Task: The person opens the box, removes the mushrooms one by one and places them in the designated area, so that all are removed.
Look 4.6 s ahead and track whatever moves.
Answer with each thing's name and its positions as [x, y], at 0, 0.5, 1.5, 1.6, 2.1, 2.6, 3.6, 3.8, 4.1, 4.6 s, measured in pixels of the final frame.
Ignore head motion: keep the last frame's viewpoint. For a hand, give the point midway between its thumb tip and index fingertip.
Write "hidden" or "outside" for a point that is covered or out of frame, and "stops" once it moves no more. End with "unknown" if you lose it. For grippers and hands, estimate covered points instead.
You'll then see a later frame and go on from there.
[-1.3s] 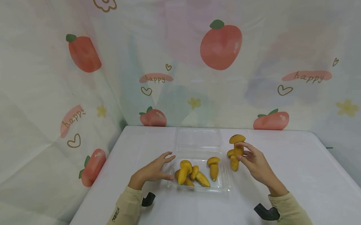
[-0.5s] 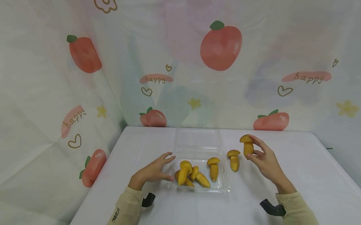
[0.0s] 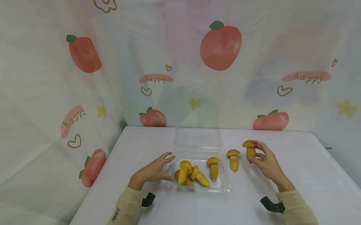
yellow-brown mushroom: [250, 149] [249, 159] stops
right hand: [256, 149] [254, 157] [254, 159] [254, 158] [254, 157] [259, 154] [246, 150] [242, 151] [236, 153] [227, 159]

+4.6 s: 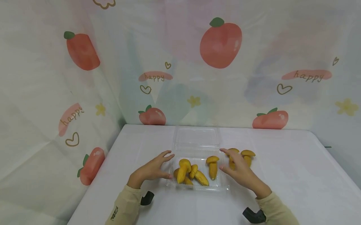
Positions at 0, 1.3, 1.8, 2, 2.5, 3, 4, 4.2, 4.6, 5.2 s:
yellow-brown mushroom: [213, 166] [211, 172] [212, 175] [212, 175] [212, 171] [217, 158] [231, 151] [235, 150] [243, 149] [246, 149]
right hand: [226, 158] [218, 165] [218, 167] [218, 168] [218, 163] [224, 152] [235, 145] [238, 145] [245, 144] [249, 144]

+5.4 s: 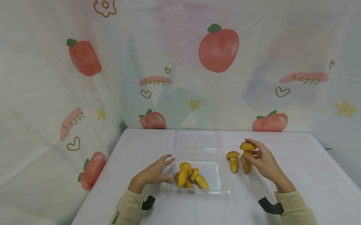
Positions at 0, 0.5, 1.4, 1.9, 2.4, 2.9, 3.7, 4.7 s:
yellow-brown mushroom: [247, 151] [252, 151] [260, 154] [265, 159] [265, 162] stops
right hand: [250, 147] [255, 147] [264, 150] [268, 154] [269, 157] [269, 158] [269, 158] [275, 151]

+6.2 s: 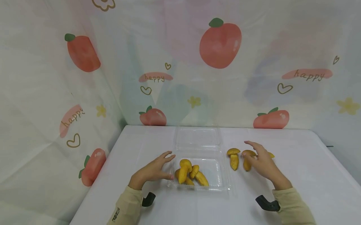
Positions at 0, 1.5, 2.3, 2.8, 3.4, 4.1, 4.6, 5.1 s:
yellow mushroom with brown cap: [199, 176] [199, 176] [198, 176] [199, 175] [202, 167] [210, 161] [219, 155] [227, 151]
right hand: [249, 148] [209, 166] [201, 174] [202, 174] [207, 166] [214, 161] [223, 155] [232, 151]

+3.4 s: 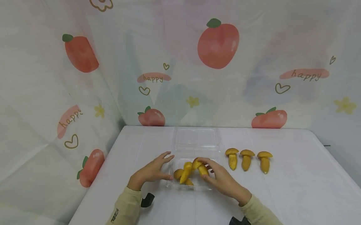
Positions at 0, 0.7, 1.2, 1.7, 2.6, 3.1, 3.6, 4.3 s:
yellow mushroom with brown cap: [201, 167] [208, 161] [217, 155] [225, 151] [241, 146] [251, 143] [261, 143] [273, 147]
right hand: [205, 166] [213, 161] [222, 155] [231, 151] [246, 145] [257, 142] [265, 142] [276, 144]

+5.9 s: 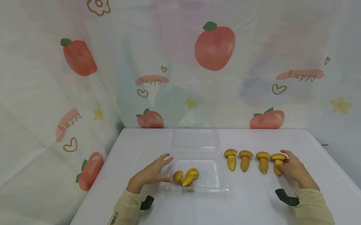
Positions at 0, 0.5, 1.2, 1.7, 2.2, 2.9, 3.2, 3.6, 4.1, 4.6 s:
right hand: [284, 158] [286, 156] [288, 149] [278, 145] [265, 144] [242, 150] [230, 154] [221, 159] [209, 166] [198, 172]

